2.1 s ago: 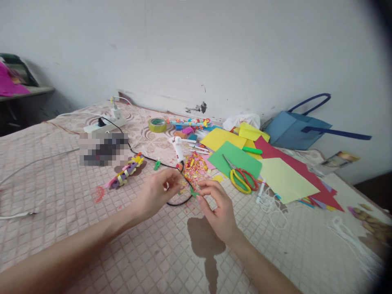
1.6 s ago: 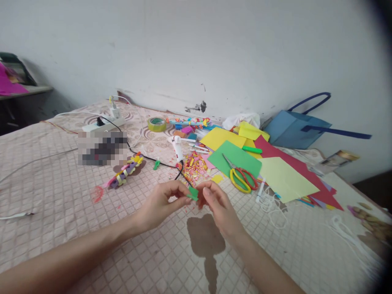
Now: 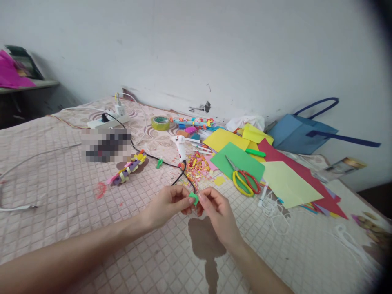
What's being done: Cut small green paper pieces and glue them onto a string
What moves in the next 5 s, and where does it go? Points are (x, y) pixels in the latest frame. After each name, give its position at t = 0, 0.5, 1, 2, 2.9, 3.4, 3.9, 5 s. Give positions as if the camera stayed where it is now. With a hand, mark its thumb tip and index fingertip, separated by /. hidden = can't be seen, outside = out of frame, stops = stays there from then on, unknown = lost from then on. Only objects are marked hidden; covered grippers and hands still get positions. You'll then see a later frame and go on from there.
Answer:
red and yellow scissors: (242, 178) (242, 178) (242, 178) (242, 178) (242, 178) (242, 178) (242, 178) (224, 195)
small green paper piece: (194, 198) (195, 200) (194, 203) (193, 200) (193, 199) (192, 197) (190, 190) (180, 174)
left hand: (197, 200)/(191, 205) (198, 201)/(191, 207) (197, 205)/(192, 210) (196, 200)/(190, 209) (194, 200)/(192, 200) (195, 197)/(190, 198) (193, 191)/(186, 195) (181, 172)/(176, 178)
right hand: (200, 195)/(199, 202) (203, 193)/(199, 203) (197, 200)/(199, 207) (196, 199)/(197, 206) (198, 199)/(198, 205) (198, 196)/(199, 203) (211, 188)/(210, 192) (234, 191)/(211, 195)

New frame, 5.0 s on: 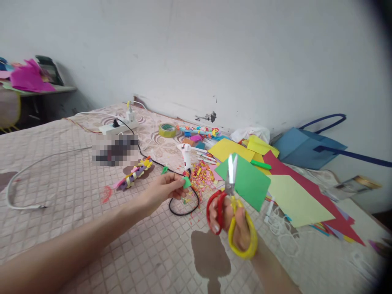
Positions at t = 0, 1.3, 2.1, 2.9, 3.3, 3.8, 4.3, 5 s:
red and yellow scissors: (231, 208) (205, 231) (205, 231) (205, 231) (206, 229) (206, 231) (204, 235) (226, 205)
small green paper piece: (186, 183) (182, 175) (182, 175) (186, 181) (188, 183) (186, 183) (184, 183) (184, 191)
left hand: (188, 181)/(183, 186) (181, 174)/(180, 178) (181, 175)/(180, 178) (186, 180)/(183, 184) (187, 185)/(184, 188) (187, 185)/(182, 189) (185, 186)/(180, 189) (186, 193)/(179, 194)
right hand: (242, 205)/(217, 208) (215, 216)/(187, 245) (216, 216)/(188, 246) (218, 214)/(189, 246) (216, 216)/(190, 243) (215, 220)/(196, 246) (213, 223)/(196, 249) (222, 202)/(221, 209)

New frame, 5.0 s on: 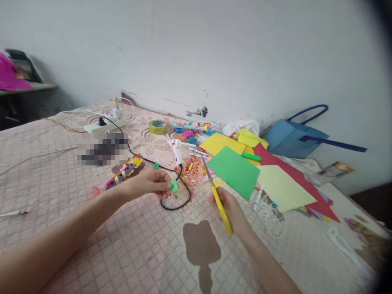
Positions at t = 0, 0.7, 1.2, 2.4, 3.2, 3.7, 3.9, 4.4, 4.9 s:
red and yellow scissors: (216, 197) (240, 178) (238, 182) stops
small green paper piece: (174, 186) (178, 185) (180, 187) (190, 201) (191, 204) (188, 207) (186, 203) stops
small green paper piece: hidden hidden (196, 192) (211, 193) stops
left hand: (175, 188)/(169, 190) (181, 185)/(175, 191) (184, 189)/(179, 198) (185, 205)/(188, 208) (188, 208)/(190, 209) (189, 209)/(186, 201) (189, 207)/(186, 199) (191, 206)/(184, 208) (191, 207)/(185, 208)
right hand: (211, 195)/(211, 201) (224, 178)/(222, 176) (199, 191)/(200, 197) (193, 202)/(194, 208) (193, 202)/(195, 208) (192, 202)/(191, 211) (190, 204)/(190, 211) (194, 202)/(191, 209) (190, 205)/(191, 212)

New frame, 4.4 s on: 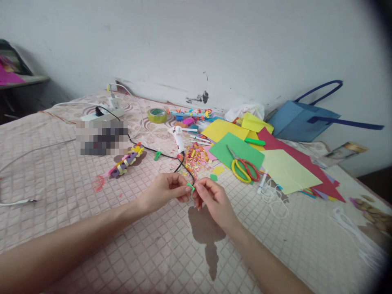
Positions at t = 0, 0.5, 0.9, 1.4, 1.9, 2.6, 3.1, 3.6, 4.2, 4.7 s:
right hand: (198, 186)/(195, 193) (194, 189)/(195, 195) (196, 186)/(195, 194) (197, 186)/(195, 194) (194, 189)/(194, 197) (195, 188)/(194, 197) (192, 191)/(194, 199) (190, 193)/(194, 200) stops

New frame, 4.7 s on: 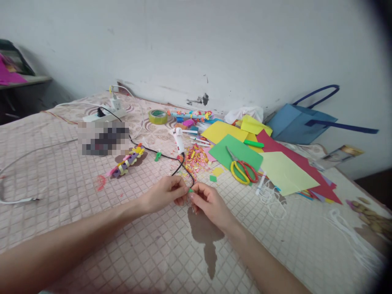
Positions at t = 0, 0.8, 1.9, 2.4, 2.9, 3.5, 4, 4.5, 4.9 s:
small green paper piece: (190, 191) (186, 186) hidden (164, 171) stops
small green paper piece: (213, 179) hidden (198, 183) (190, 188) (191, 186) (191, 186) (192, 189) stops
left hand: (193, 189)/(186, 195) (187, 184)/(181, 188) (185, 179)/(184, 180) (192, 187)/(185, 189) (192, 192)/(190, 186) (193, 189)/(188, 186) (192, 189)/(188, 185) (193, 189)/(188, 189) (192, 188)/(187, 186)
right hand: (189, 193)/(192, 200) (207, 182)/(207, 188) (199, 182)/(200, 183) (197, 188)/(195, 182) (196, 188)/(195, 187) (194, 188)/(195, 191) stops

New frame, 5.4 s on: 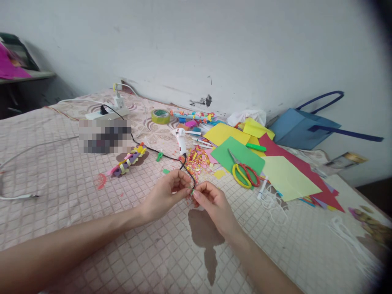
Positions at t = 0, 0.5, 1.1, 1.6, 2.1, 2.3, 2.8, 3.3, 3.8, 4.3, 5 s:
left hand: (194, 190)/(190, 184) (196, 195)/(193, 192) (195, 192)/(190, 197) (196, 193)/(192, 197) (195, 191)/(191, 196) (195, 192)/(192, 198) (193, 189)/(188, 197) (196, 195)/(189, 201) (194, 188)/(188, 196) (196, 194)/(189, 198) (194, 190)/(185, 195)
right hand: (195, 192)/(196, 197) (198, 192)/(198, 198) (198, 192)/(198, 197) (198, 193)/(197, 198) (197, 191)/(196, 198) (197, 192)/(196, 199) (195, 191)/(195, 200) (195, 191)/(196, 200) (194, 192)/(195, 200) (194, 191)/(194, 200) (207, 182)/(205, 190)

